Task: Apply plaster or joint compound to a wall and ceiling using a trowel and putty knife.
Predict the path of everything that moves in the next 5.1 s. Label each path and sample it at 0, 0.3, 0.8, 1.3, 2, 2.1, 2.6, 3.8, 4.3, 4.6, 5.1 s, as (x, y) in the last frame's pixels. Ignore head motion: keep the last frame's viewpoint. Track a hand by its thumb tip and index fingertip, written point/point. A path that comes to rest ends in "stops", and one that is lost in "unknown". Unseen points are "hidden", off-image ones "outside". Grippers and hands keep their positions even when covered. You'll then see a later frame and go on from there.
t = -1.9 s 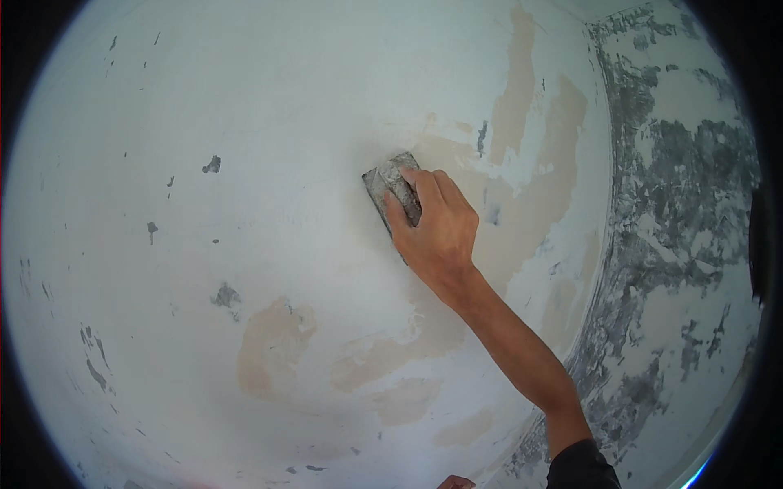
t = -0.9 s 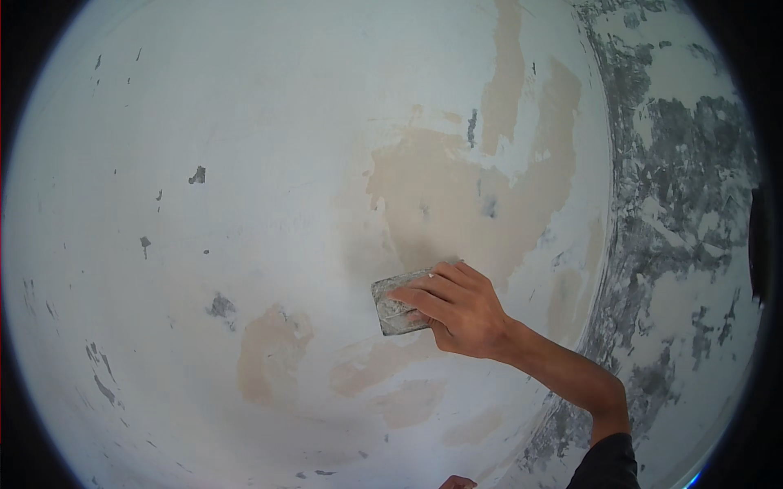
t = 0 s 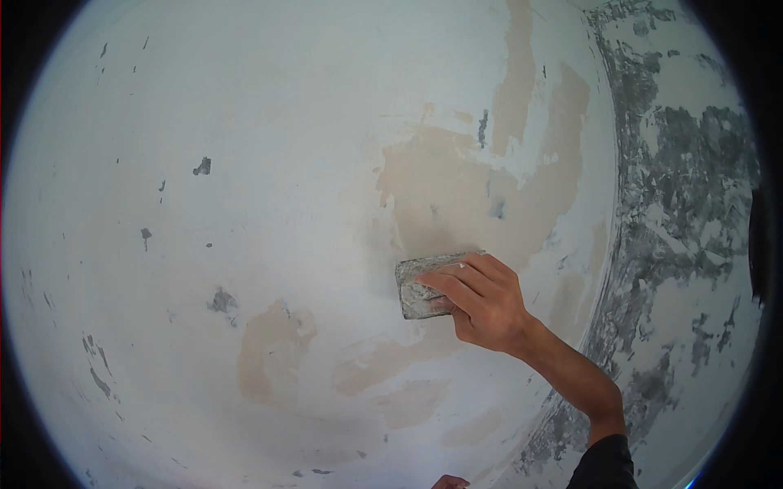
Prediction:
rectangular plastering trowel: (436, 284) (445, 206) (435, 260) (443, 146) (483, 199) (454, 208) (430, 168) (468, 275) (439, 248) (500, 251) (508, 265)
left hand: (457, 487)/(467, 483) (465, 488)/(477, 483) outside/(481, 485) (472, 488)/(484, 483) (450, 487)/(463, 484) (425, 482)/(437, 479) (305, 459)/(298, 443) (280, 160)/(275, 131) unknown
right hand: (450, 280)/(437, 270) (461, 221)/(445, 204) (450, 276)/(427, 271) (448, 149)/(452, 131) (497, 176)/(508, 171) (464, 187)/(479, 180) (438, 147)/(447, 130) (479, 272)/(470, 255) (447, 259)/(437, 247) (510, 257)/(507, 238) (514, 272)/(510, 259)

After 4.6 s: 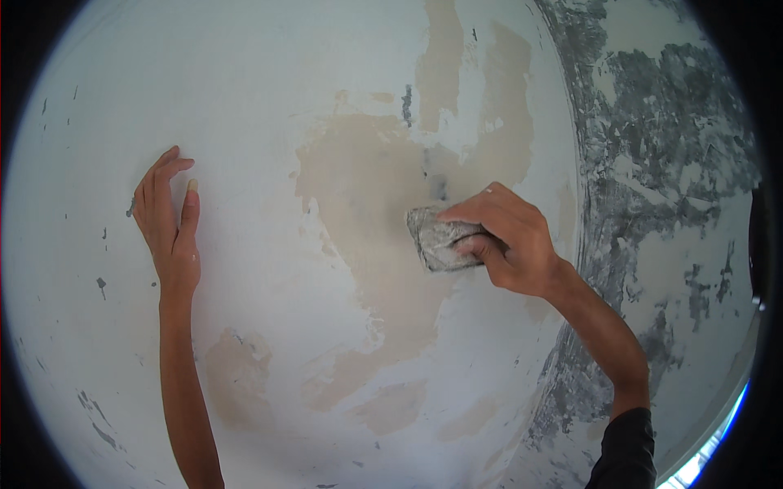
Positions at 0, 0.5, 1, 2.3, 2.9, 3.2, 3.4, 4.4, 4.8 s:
rectangular plastering trowel: (447, 237) (460, 250) (465, 206) (274, 338) (230, 436) (242, 384) (254, 405) outside hidden
left hand: (194, 187)/(190, 161) (196, 188)/(194, 166) (195, 189)/(195, 168) (108, 401)/(99, 371) outside outside outside/(204, 487) outside unknown
right hand: (461, 241)/(450, 222) (469, 256)/(460, 244) (475, 223)/(460, 220) (277, 328)/(272, 299) (232, 426)/(215, 411) (247, 401)/(229, 401) (261, 417)/(240, 420) outside outside

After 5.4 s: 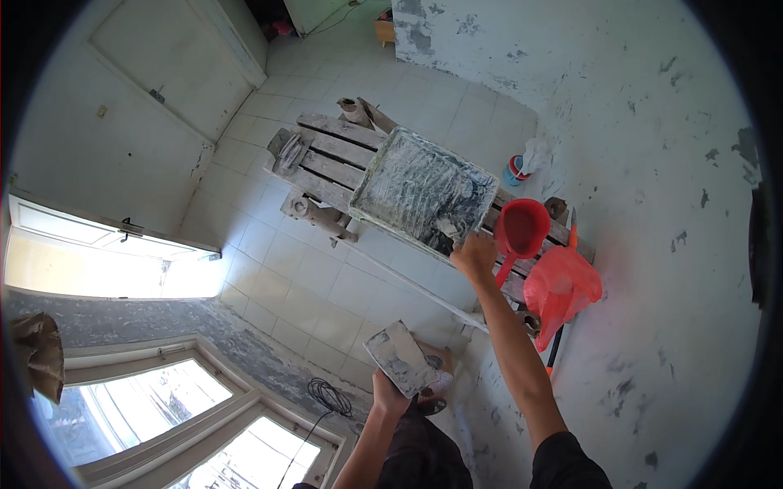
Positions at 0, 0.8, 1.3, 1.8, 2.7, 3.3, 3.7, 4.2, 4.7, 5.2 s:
rectangular plastering trowel: (400, 358) (630, 433) outside outside hidden outside outside outside outside outside
left hand: (387, 357)/(402, 347) (615, 434)/(645, 409) unknown
right hand: (457, 244)/(471, 243) outside unknown

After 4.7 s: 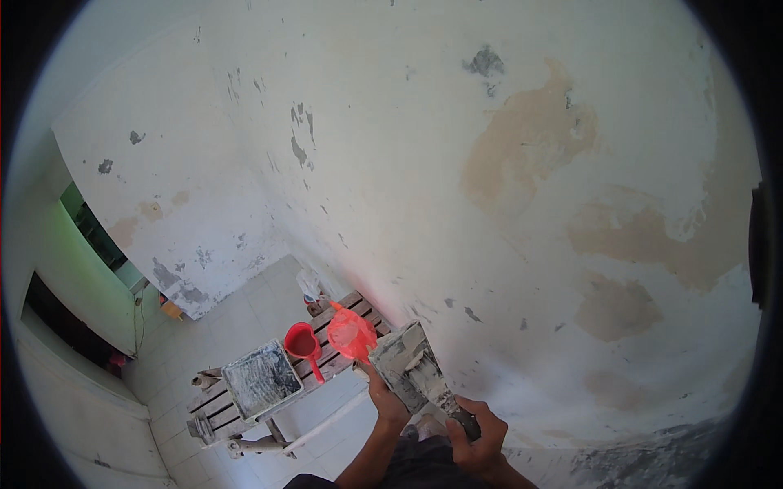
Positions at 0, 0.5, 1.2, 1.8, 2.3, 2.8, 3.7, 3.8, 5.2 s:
rectangular plastering trowel: (406, 367) (412, 373) (404, 370) (410, 363) (443, 341) (436, 312) (529, 170) (558, 164) (600, 149)
black-handled putty knife: (443, 397) (471, 381) (440, 418) (499, 368) (540, 212) (531, 303) (571, 364) (566, 366) (547, 380)
left hand: (368, 363)/(396, 341) (382, 369)/(404, 350) (372, 364)/(395, 345) (385, 355)/(406, 338) (412, 336)/(433, 314) (406, 307)/(423, 287) (503, 144)/(513, 151) (526, 137)/(540, 142) (597, 136)/(569, 130)
right hand: (452, 422)/(460, 402) (474, 412)/(485, 392) (447, 437)/(456, 417) (506, 400)/(510, 376) (569, 251)/(549, 238) (541, 335)/(546, 319) (579, 382)/(583, 368) (578, 383)/(580, 369) (558, 399)/(557, 390)

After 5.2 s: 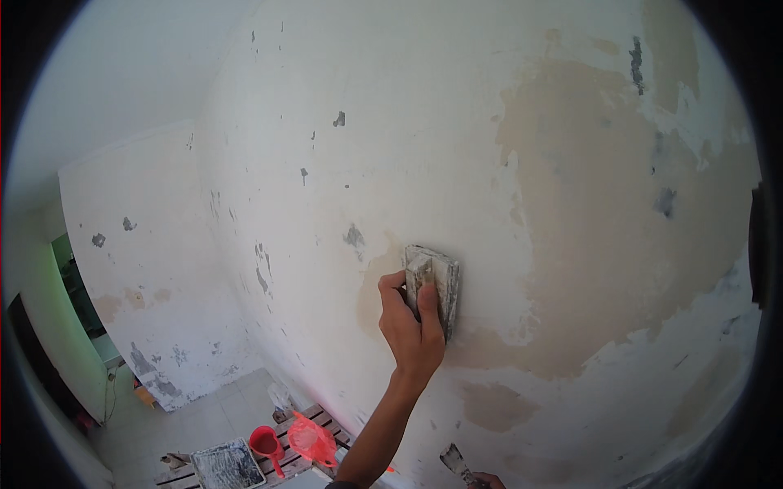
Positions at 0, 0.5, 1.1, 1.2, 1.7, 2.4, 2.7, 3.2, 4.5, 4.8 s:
rectangular plastering trowel: (431, 289) (423, 288) (356, 388) (357, 388) (360, 384) (414, 259) (405, 335) (423, 267) (357, 381) (381, 400)
black-handled putty knife: (461, 467) (470, 466) (470, 335) (463, 299) (442, 254) (573, 382) (593, 389) (581, 412) (445, 424) (431, 416)
left hand: (418, 283)/(407, 279) (403, 283)/(400, 277) (327, 383)/(346, 365) (328, 382)/(347, 364) (333, 375)/(351, 361) (408, 264)/(402, 255) (383, 327)/(391, 318) (417, 279)/(412, 267) (332, 382)/(354, 359) (352, 396)/(375, 376)
right hand: (474, 482)/(475, 475) (483, 480)/(486, 470) (492, 354)/(496, 336) (483, 318)/(491, 297) (473, 254)/(470, 235) (585, 411)/(621, 385) (606, 416)/(629, 393) (598, 434)/(614, 411) (461, 450)/(448, 446) (452, 444)/(434, 437)

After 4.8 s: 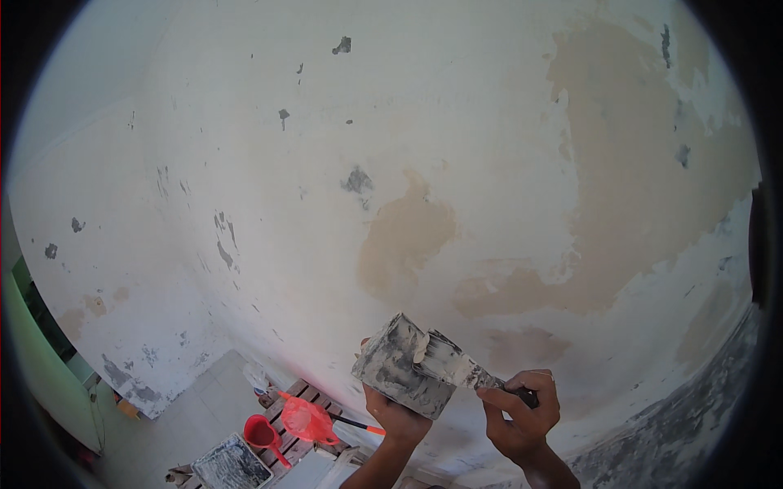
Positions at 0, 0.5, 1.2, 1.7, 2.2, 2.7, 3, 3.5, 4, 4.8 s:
rectangular plastering trowel: (405, 366) (388, 373) (373, 256) (459, 296) (326, 272) (333, 314) (351, 311) (331, 316) (339, 319) (329, 322)
black-handled putty knife: (471, 372) (494, 231) (620, 202) (645, 295) (520, 279) (474, 209) (441, 218) (439, 222) (438, 237) (449, 267)
left hand: (372, 369)/(391, 340) (360, 375)/(363, 353) (359, 260)/(359, 248) (466, 305)/(475, 282) (305, 276)/(312, 267) (309, 318)/(322, 310) (326, 315)/(329, 305) (321, 328)/(310, 313) (324, 328)/(318, 314) (311, 334)/(307, 318)
right hand: (495, 397)/(485, 393) (529, 245)/(534, 218) (657, 220)/(666, 195) (680, 323)/(681, 300) (553, 293)/(559, 279) (501, 222)/(496, 209) (490, 226)/(476, 213) (477, 236)/(470, 223) (478, 254)/(472, 238) (485, 285)/(483, 270)

